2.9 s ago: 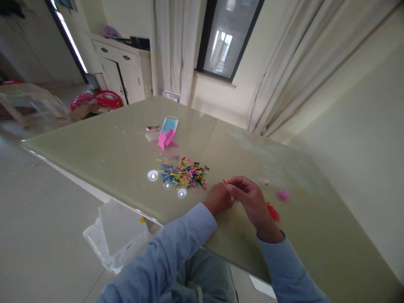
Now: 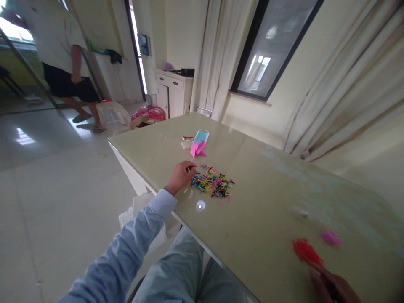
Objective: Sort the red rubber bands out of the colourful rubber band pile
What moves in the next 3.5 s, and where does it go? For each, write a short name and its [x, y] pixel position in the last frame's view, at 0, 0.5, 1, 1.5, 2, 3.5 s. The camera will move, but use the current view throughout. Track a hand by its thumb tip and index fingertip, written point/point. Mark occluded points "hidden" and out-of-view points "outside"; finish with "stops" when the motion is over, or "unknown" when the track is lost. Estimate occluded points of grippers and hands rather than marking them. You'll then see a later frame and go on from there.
small red rubber band: hidden hidden hidden hidden [208, 168] [309, 247]
left hand: [194, 169]/[197, 168] [198, 176]/[200, 172] [198, 167]/[201, 163] [200, 166]/[201, 168] [209, 169]/[206, 174] [308, 245]/[301, 248]

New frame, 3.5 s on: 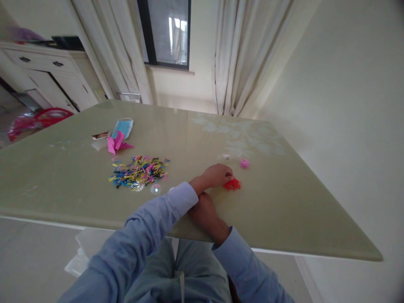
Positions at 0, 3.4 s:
right hand: [188, 203]/[183, 201] [143, 161]/[145, 161]

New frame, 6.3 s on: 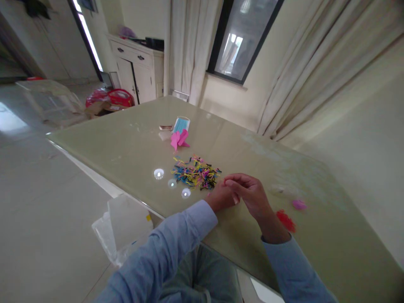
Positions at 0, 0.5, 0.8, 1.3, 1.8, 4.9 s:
small red rubber band: [223, 182] [280, 209] [282, 222] [286, 221] hidden hidden
right hand: [226, 182]/[225, 181] [290, 213]/[282, 210] [292, 223]/[284, 218] [291, 223]/[286, 218] [302, 237]/[297, 232] unknown

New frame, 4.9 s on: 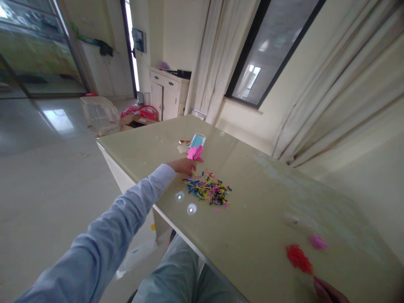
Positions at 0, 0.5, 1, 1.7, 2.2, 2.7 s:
small red rubber band: hidden hidden [214, 178] [270, 241] [304, 266] [304, 263]
left hand: [189, 175]/[194, 172] [195, 177]/[194, 178] [214, 182]/[210, 181] [272, 241]/[259, 232] [307, 272]/[295, 260] [304, 264]/[298, 260]

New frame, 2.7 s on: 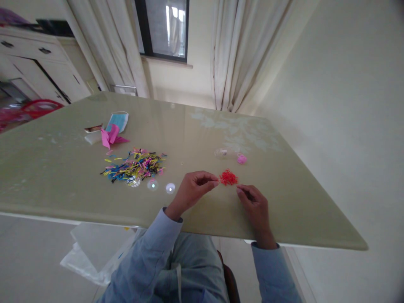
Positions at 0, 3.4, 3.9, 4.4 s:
small red rubber band: hidden [138, 149] [132, 149] [165, 155]
right hand: [239, 189]/[237, 189] [140, 147]/[139, 150] [129, 149]/[135, 148] [165, 153]/[169, 153]

